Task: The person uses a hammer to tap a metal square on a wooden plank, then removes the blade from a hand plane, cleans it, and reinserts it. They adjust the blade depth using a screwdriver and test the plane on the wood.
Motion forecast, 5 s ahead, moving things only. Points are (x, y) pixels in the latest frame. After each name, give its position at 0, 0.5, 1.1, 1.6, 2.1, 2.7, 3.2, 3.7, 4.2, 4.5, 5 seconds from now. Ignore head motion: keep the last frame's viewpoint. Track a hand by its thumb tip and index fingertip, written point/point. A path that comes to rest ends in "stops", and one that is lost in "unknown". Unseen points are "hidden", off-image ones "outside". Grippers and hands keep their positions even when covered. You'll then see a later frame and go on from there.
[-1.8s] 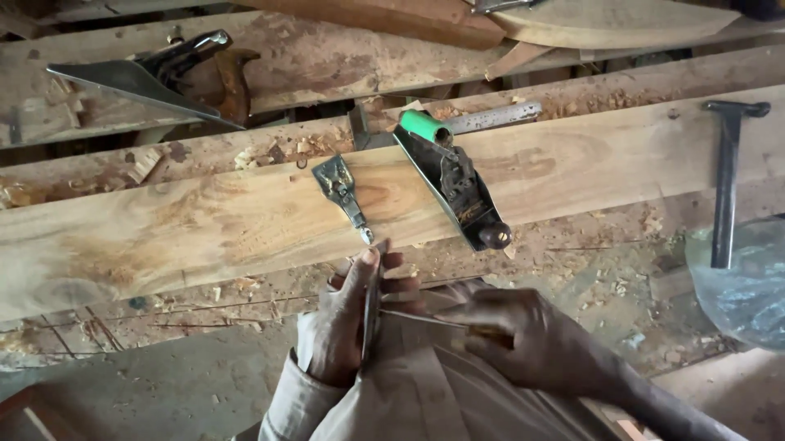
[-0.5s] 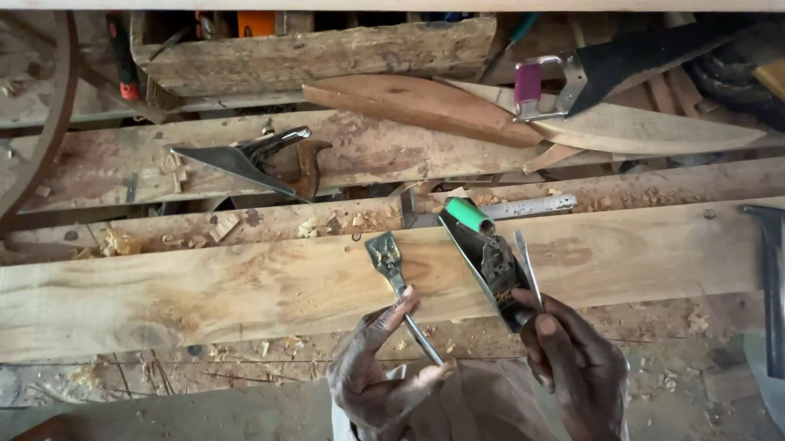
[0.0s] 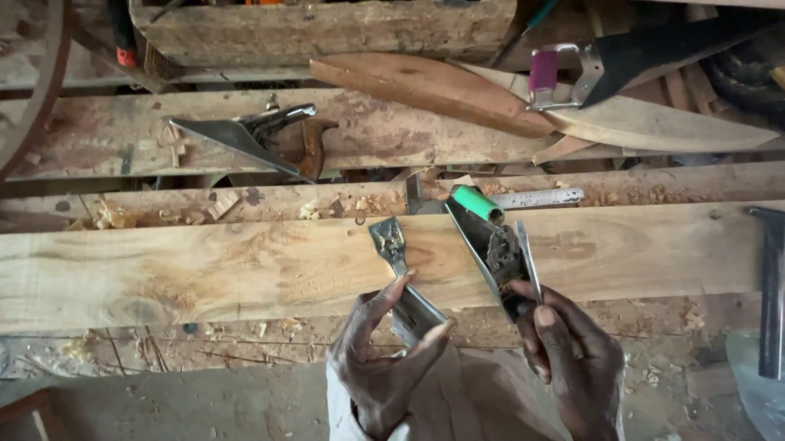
hand plane with green handle: (493, 251) (493, 251) (493, 251) (493, 251) (493, 251) (493, 251) (505, 263) (476, 283) (491, 288) (510, 294) (486, 270)
flat steel plane blade: (418, 316) (419, 316) (423, 310) (417, 304) (387, 303) (480, 299) (574, 325) outside (616, 323) (619, 266) (662, 311)
orange-handled screwdriver: (535, 282) (533, 281) (534, 282) (534, 281) (566, 244) (572, 259) stops
left hand: (446, 322)/(407, 277) (444, 342)/(404, 285) (448, 323)/(405, 280) (448, 307)/(411, 278) (375, 279)/(359, 259) (465, 299)/(457, 265) (478, 215)/(491, 189) (383, 323)/(385, 308) unknown
right hand: (543, 313)/(518, 283) (540, 314)/(516, 284) (543, 317)/(520, 284) (545, 315)/(519, 283) (574, 263)/(573, 243) (501, 325)/(487, 295) (531, 330)/(542, 304) outside (570, 312)/(574, 305) (547, 286)/(583, 270) (612, 285)/(598, 283)

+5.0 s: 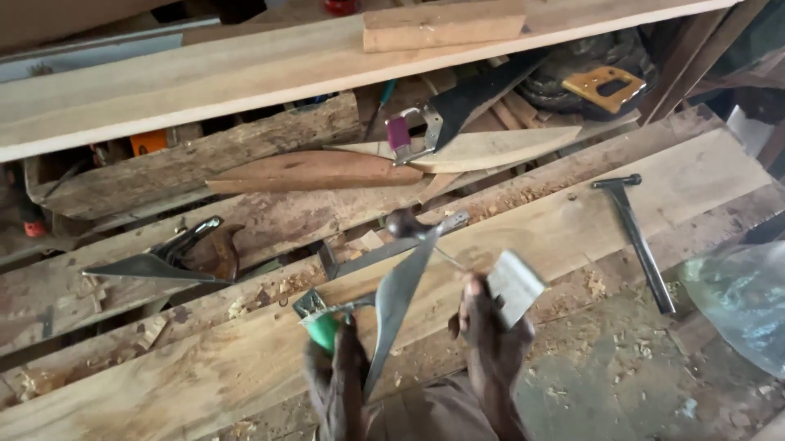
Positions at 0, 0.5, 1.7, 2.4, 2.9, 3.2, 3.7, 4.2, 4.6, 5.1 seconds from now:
hand plane with green handle: (386, 306) (383, 308) (360, 309) (313, 352) (289, 398) (261, 420) (269, 409) (290, 397) (293, 399) (295, 391)
flat steel plane blade: (512, 292) (450, 338) (542, 332) (470, 338) (367, 402) (319, 433) (293, 430) (324, 414) (327, 413) (319, 407)
left hand: (349, 323)/(354, 336) (401, 344)/(391, 333) (350, 346)/(352, 318) (313, 357)/(346, 339) (301, 410)/(300, 367) outside/(269, 381) outside/(267, 386) (278, 414)/(297, 369) (297, 410)/(298, 360) (292, 402)/(301, 357)
right hand: (469, 284)/(464, 286) (412, 357)/(416, 361) (498, 343)/(497, 350) (463, 359)/(475, 310) (366, 423)/(356, 350) outside/(299, 391) outside/(271, 382) (374, 421)/(365, 421) (378, 433)/outside outside

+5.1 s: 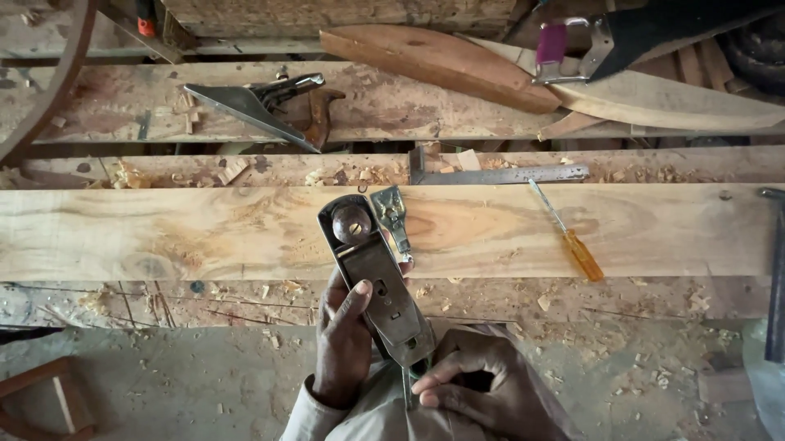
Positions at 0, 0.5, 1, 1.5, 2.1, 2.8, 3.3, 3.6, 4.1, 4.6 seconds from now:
hand plane with green handle: (374, 277) (381, 276) (390, 275) (388, 274) (388, 275) (366, 271) (335, 278) (337, 275) (331, 274) (347, 269)
flat steel plane blade: (388, 301) (393, 305) (399, 304) (398, 304) (397, 301) (380, 294) (349, 287) (352, 285) (347, 285) (364, 291)
metal lever cap: (394, 219) (394, 219) (394, 219) (394, 219) (394, 219) (394, 219) (394, 214) (393, 214) (376, 211) (401, 231)
left hand: (367, 286)/(380, 247) (378, 288)/(389, 254) (384, 283)/(401, 260) (384, 281)/(400, 257) (379, 280)/(397, 254) (350, 279)/(371, 253) (314, 280)/(332, 245) (318, 275)/(337, 242) (314, 276)/(333, 243) (330, 274)/(349, 238)
right hand: (418, 395)/(414, 391) (423, 343)/(440, 360) (424, 325)/(419, 304) (413, 310)/(414, 308) (438, 307)/(428, 305) (450, 271)/(441, 285) (407, 227)/(410, 207) (402, 233)/(410, 211) (388, 225)/(393, 221) (429, 239)/(421, 223)

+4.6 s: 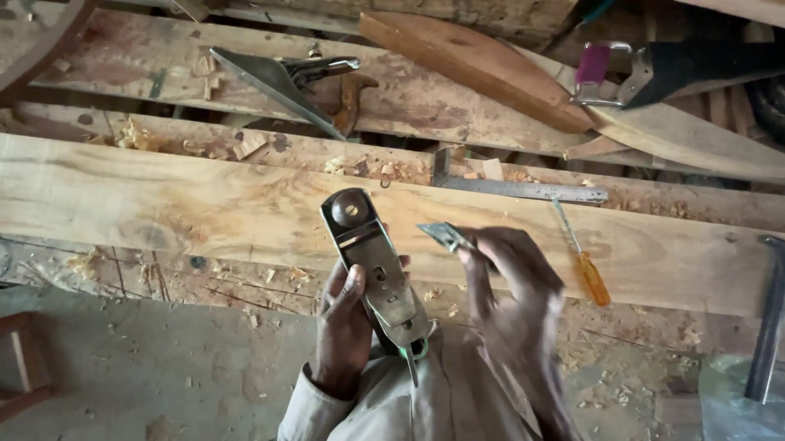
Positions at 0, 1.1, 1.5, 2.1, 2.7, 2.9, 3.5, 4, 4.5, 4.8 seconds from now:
hand plane with green handle: (374, 267) (396, 270) (401, 275) stops
flat steel plane blade: (389, 292) (407, 330) stops
metal lever cap: (449, 239) (356, 318) (375, 324) (383, 312) (379, 315) (371, 316) (382, 318) (384, 317) (389, 323) (382, 321)
left hand: (359, 270)/(377, 235) (387, 272)/(408, 254) (392, 275)/(413, 251) (391, 271)/(411, 255) (390, 272)/(412, 248) (391, 273)/(413, 245) (391, 271)/(410, 246) (390, 268)/(410, 251) stops
right hand: (466, 248)/(463, 231) (402, 321)/(403, 277) (421, 295)/(413, 277) (415, 287)/(406, 278) (410, 286)/(412, 275) (415, 291)/(414, 281) (411, 291)/(406, 281) (413, 280)/(405, 275) (424, 283)/(414, 274) (418, 287)/(415, 277)

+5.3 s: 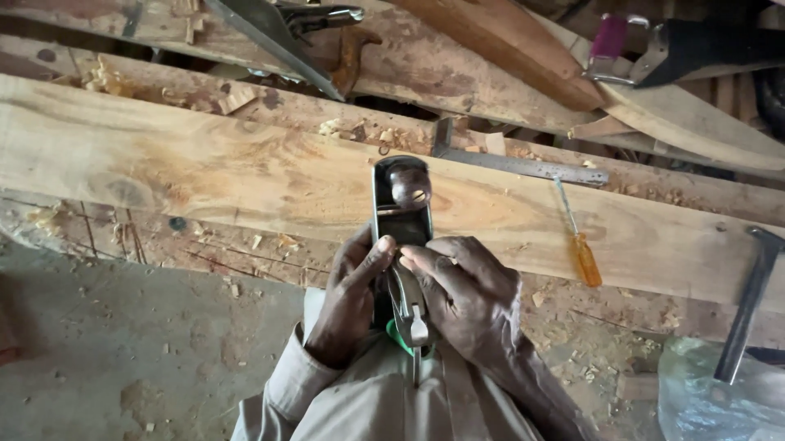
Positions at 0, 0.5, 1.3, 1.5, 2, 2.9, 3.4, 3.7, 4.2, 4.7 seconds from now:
hand plane with green handle: (404, 245) (410, 246) (412, 247) (410, 245) (410, 245) (403, 246) (412, 247) (411, 245) (406, 247) (383, 232)
flat steel plane blade: (404, 304) (410, 308) (411, 307) (410, 305) (410, 306) (412, 306) (413, 307) (412, 305) (407, 307) (393, 264)
metal lever cap: (411, 294) (423, 293) (423, 292) (421, 290) (419, 290) (415, 279) (423, 286) (420, 285) (418, 287) (391, 246)
left hand: (396, 234)/(414, 216) (402, 240)/(416, 222) (405, 238)/(420, 218) (403, 239)/(418, 217) (403, 230)/(419, 216) (413, 246)/(417, 234) (410, 240)/(419, 230) (391, 230)/(417, 220) (371, 270)/(376, 229) (360, 209)/(397, 192)
right hand: (406, 257)/(402, 249) (428, 263)/(421, 256) (419, 265)/(429, 263) (420, 265)/(431, 262) (407, 261)/(417, 263) (412, 333)/(407, 297) (426, 271)/(422, 244) (426, 267)/(417, 256) (412, 264)/(426, 261) (582, 253)/(608, 229)

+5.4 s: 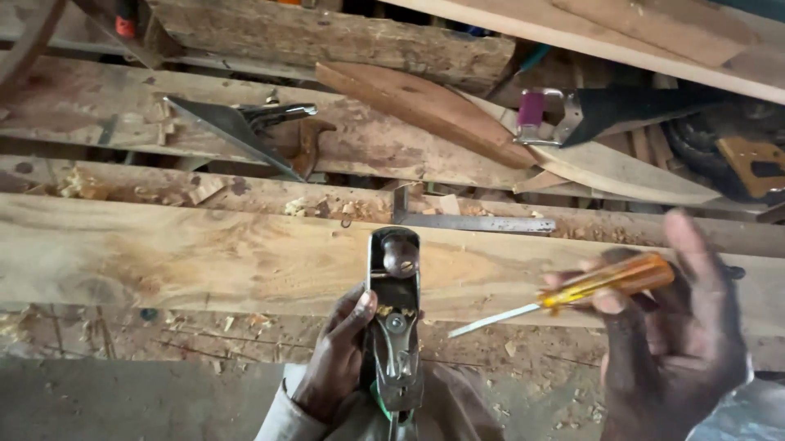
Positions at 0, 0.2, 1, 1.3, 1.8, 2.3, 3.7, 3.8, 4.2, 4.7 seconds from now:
orange-handled screwdriver: (558, 300) (477, 288) (421, 282) (421, 283) (418, 286) (409, 306) (435, 302) (429, 299) (439, 294) (429, 309)
right hand: (599, 282)/(654, 228) (519, 265)/(555, 212) (446, 248)/(492, 200) (449, 249)/(497, 203) (442, 257)/(489, 217) (455, 269)/(446, 214) (443, 263)/(472, 212) (459, 271)/(466, 210) (470, 250)/(452, 202) (456, 268)/(454, 218)

